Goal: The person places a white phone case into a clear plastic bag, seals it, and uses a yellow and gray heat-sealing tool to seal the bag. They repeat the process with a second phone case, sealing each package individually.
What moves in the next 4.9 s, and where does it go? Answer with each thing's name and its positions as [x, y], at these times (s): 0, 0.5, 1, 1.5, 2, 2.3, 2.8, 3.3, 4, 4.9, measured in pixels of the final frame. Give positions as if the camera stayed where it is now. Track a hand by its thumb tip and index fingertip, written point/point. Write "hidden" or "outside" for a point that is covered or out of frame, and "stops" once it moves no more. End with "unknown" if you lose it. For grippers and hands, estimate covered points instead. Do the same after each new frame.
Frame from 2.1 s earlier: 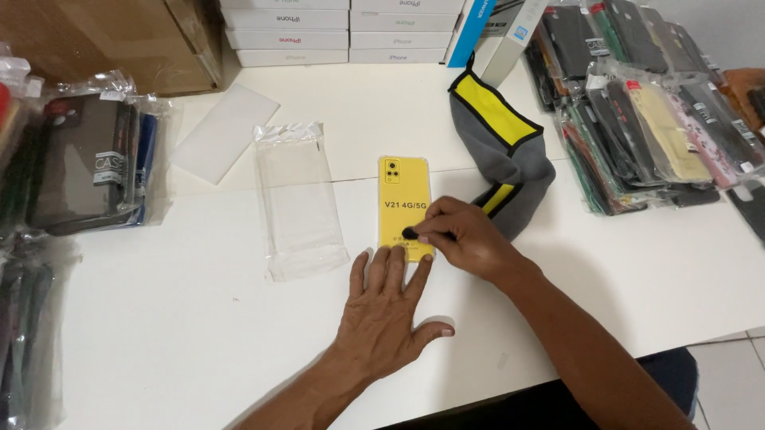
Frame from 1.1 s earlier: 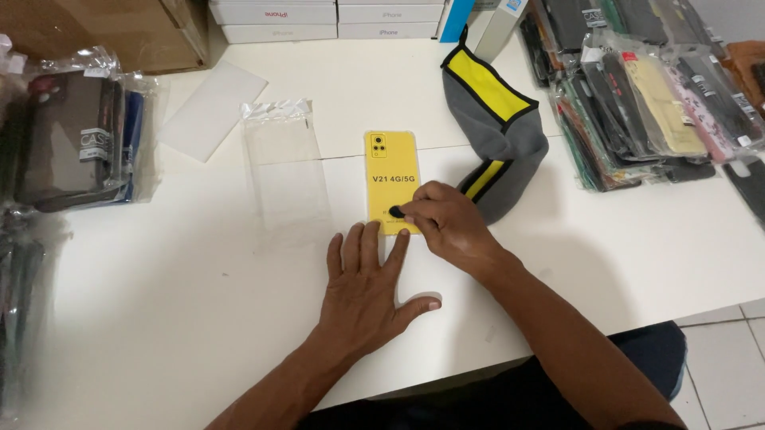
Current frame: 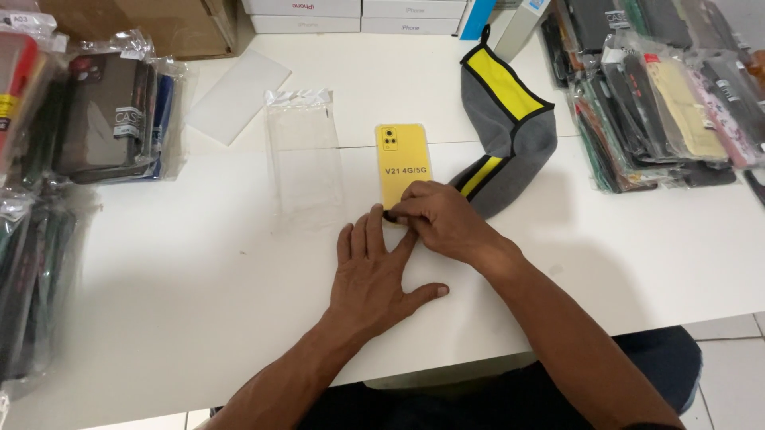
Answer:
clear phone case with yellow insert: [405, 174] [392, 176] [389, 178] [393, 179] [392, 183] [389, 180] [397, 178] [392, 178] stops
left hand: [449, 290]/[414, 229] [446, 283]/[419, 227] [441, 280]/[423, 230] [428, 264]/[407, 222] [439, 303]/[414, 233] [437, 296]/[409, 231] [442, 296]/[402, 227] [439, 295]/[400, 227] [438, 291]/[399, 225] [439, 287]/[405, 224]
right hand: [400, 214]/[389, 218] [425, 156]/[415, 150] [378, 172]/[373, 170] [417, 180]/[412, 168] [420, 162]/[416, 155] [421, 155]/[418, 153] [418, 192]/[415, 193] [416, 171]/[413, 165] [401, 144]/[408, 153] [383, 153]/[376, 161]

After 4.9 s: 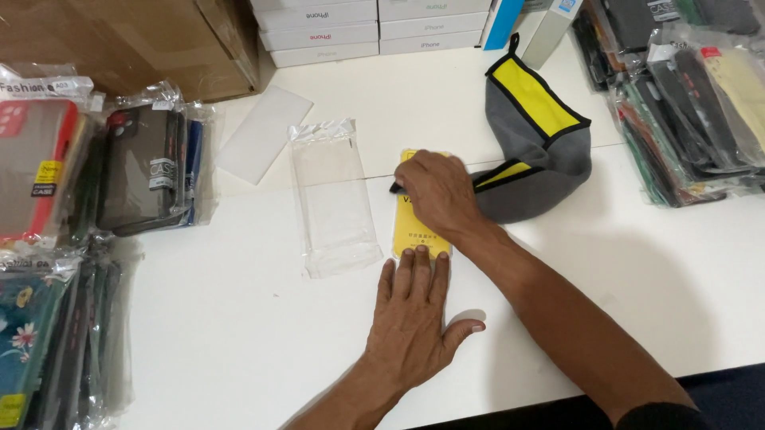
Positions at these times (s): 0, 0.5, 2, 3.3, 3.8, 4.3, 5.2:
gray and yellow cloth: [541, 137] [542, 133] [555, 157] [553, 150] [554, 146] [551, 155] [551, 154]
right hand: [414, 177]/[407, 186] [409, 146]/[415, 144] [443, 249]/[439, 252] [457, 201]/[450, 198] [454, 160]/[455, 173] [443, 245]/[436, 247] [441, 245]/[431, 249]

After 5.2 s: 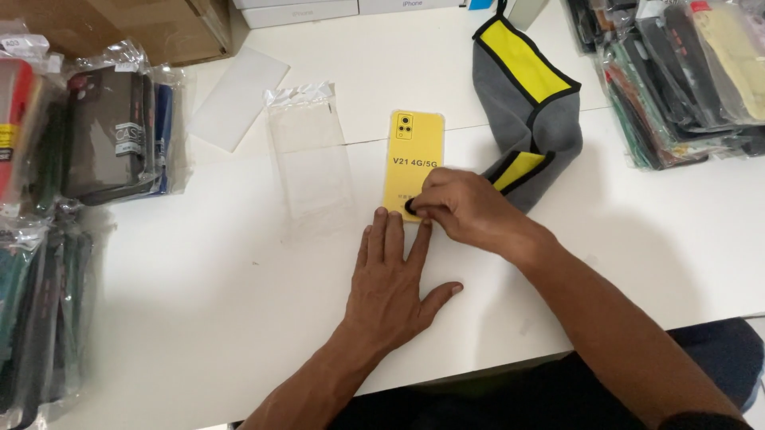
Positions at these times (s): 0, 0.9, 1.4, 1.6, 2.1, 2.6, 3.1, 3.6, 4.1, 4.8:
right hand: [420, 207]/[410, 212] [401, 195]/[396, 196] [420, 151]/[417, 149] [420, 151]/[419, 150] [421, 151]/[418, 151] [410, 207]/[411, 214] [400, 161]/[391, 165] [408, 203]/[403, 212] [433, 200]/[429, 206] [447, 121]/[443, 122]

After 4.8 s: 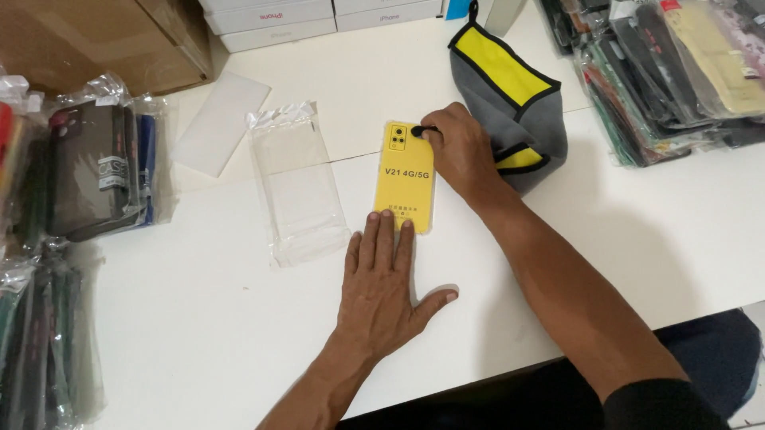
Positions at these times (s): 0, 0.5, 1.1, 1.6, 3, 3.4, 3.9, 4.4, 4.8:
gray and yellow cloth: [514, 110] [515, 118] [515, 112] [510, 110] [508, 117] [526, 131] stops
left hand: [459, 292]/[406, 229] [460, 289]/[411, 227] [458, 283]/[412, 222] [460, 287]/[411, 227] [442, 264]/[406, 231] [448, 257]/[399, 220] [430, 226]/[402, 206] [430, 224]/[405, 205] [408, 236]/[357, 174]
right hand: [428, 130]/[423, 131] [428, 195]/[426, 201] [407, 214]/[393, 220] [402, 134]/[389, 132] [457, 99]/[450, 94] [472, 115]/[460, 118] [475, 135]/[466, 131] [437, 156]/[431, 149] [428, 169]/[426, 158]

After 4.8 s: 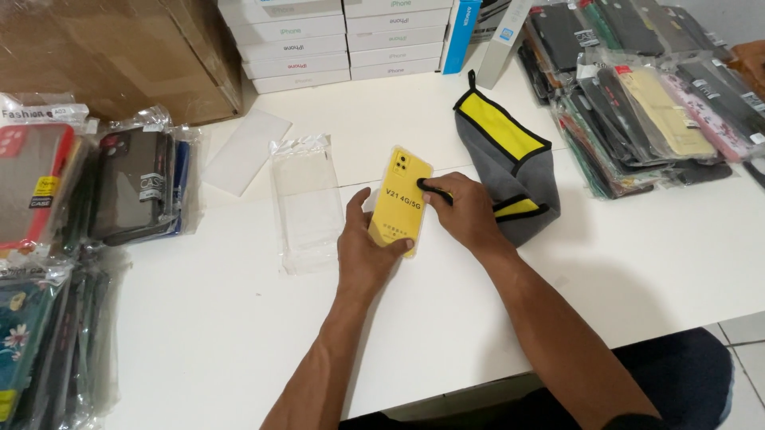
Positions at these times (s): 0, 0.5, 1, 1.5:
left hand: [406, 247]/[363, 193] [401, 224]/[403, 193] [399, 226]/[408, 207] [396, 206]/[397, 186]
right hand: [424, 193]/[423, 184] [419, 193]/[410, 188] [409, 205]/[386, 202] [437, 155]/[424, 140]

